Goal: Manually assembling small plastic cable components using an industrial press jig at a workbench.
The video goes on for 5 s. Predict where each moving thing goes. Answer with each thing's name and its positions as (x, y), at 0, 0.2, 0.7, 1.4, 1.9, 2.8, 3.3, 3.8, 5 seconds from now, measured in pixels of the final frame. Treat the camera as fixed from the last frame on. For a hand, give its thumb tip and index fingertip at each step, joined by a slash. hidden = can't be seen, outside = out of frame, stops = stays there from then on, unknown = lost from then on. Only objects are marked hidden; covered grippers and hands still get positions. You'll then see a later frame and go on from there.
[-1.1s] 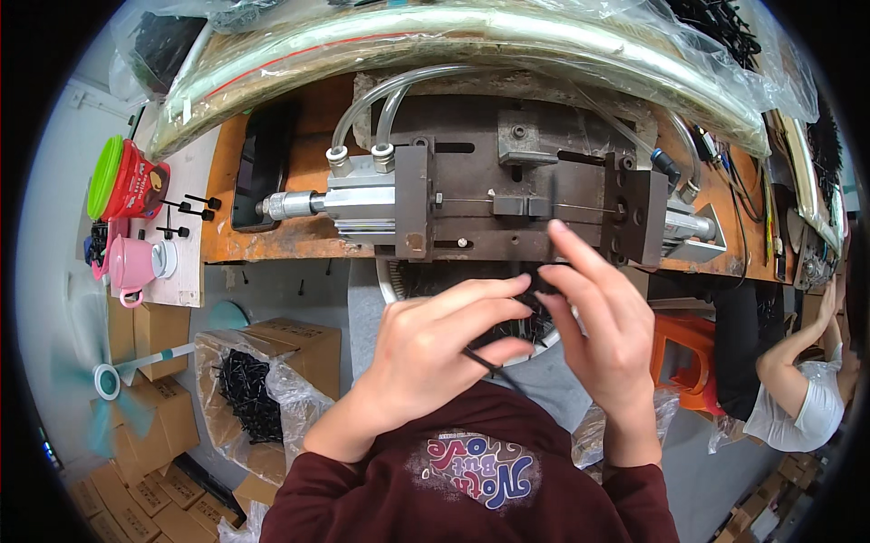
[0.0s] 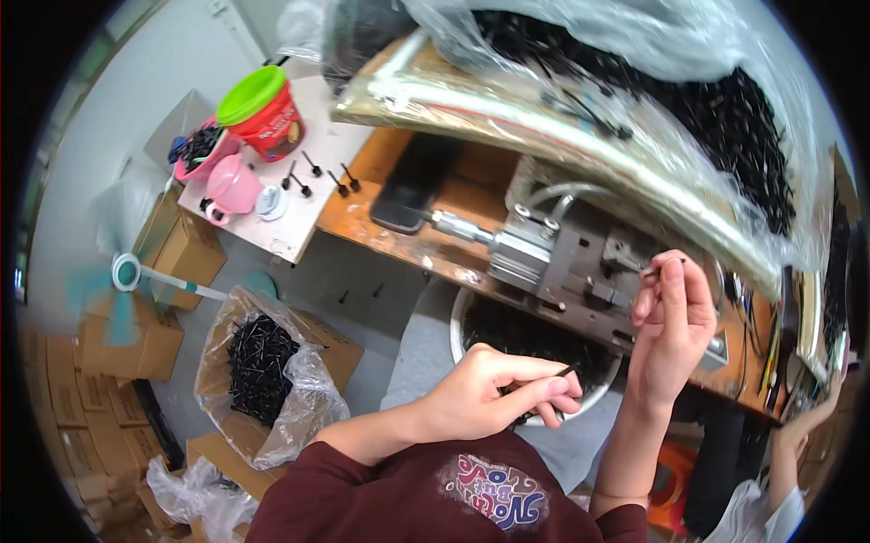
black plastic stem with cylindrical head: (546, 380) (457, 337) (277, 220) (301, 189) stops
black plastic stem with cylindrical head: (590, 113) (590, 113) (590, 113) (590, 113) (612, 135) (668, 200) (608, 288) (608, 285) hidden
black plastic stem with cylindrical head: (613, 122) (613, 122) (613, 122) (613, 122) (642, 152) (687, 202) (690, 309) (647, 306) (638, 216)
left hand: (553, 376)/(566, 385) (473, 349)/(485, 325) (274, 221)/(261, 209) (293, 202)/(270, 182) (484, 327)/(494, 311) (662, 266)/(685, 236) (584, 351)/(593, 334) (585, 346)/(592, 330) (601, 283)/(620, 248)
right hand: (646, 273)/(637, 261) outside (538, 39)/(533, 19) (683, 172)/(683, 160) (620, 144)/(625, 142) (683, 241)/(680, 220) (677, 336)/(690, 306) (623, 358)/(637, 340) (656, 269)/(652, 263)

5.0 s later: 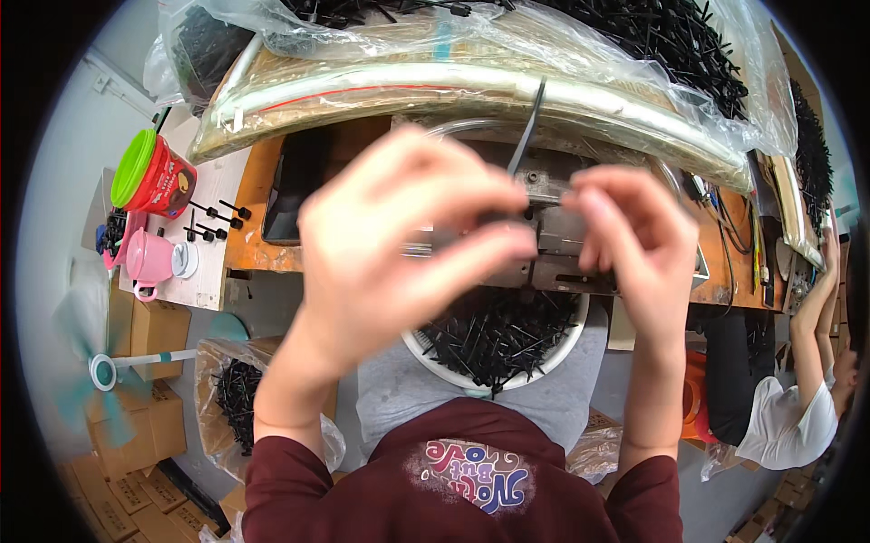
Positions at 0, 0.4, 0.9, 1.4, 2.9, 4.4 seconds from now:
black plastic stem with cylindrical head: (525, 138) (533, 232) (539, 229) hidden hidden hidden
black plastic stem with cylindrical head: hidden (447, 17) (548, 70) (554, 242) hidden hidden
left hand: (502, 242)/(508, 191) (526, 315)/(531, 291) (529, 308)/(536, 290) (509, 391)/(518, 368) (486, 353)/(512, 307) (290, 306)/(291, 308)
right hand: (581, 199)/(576, 192) (461, 9)/outside (573, 93)/(556, 79) (549, 309)/(550, 286) (528, 347)/(524, 336) (483, 387)/(486, 379)

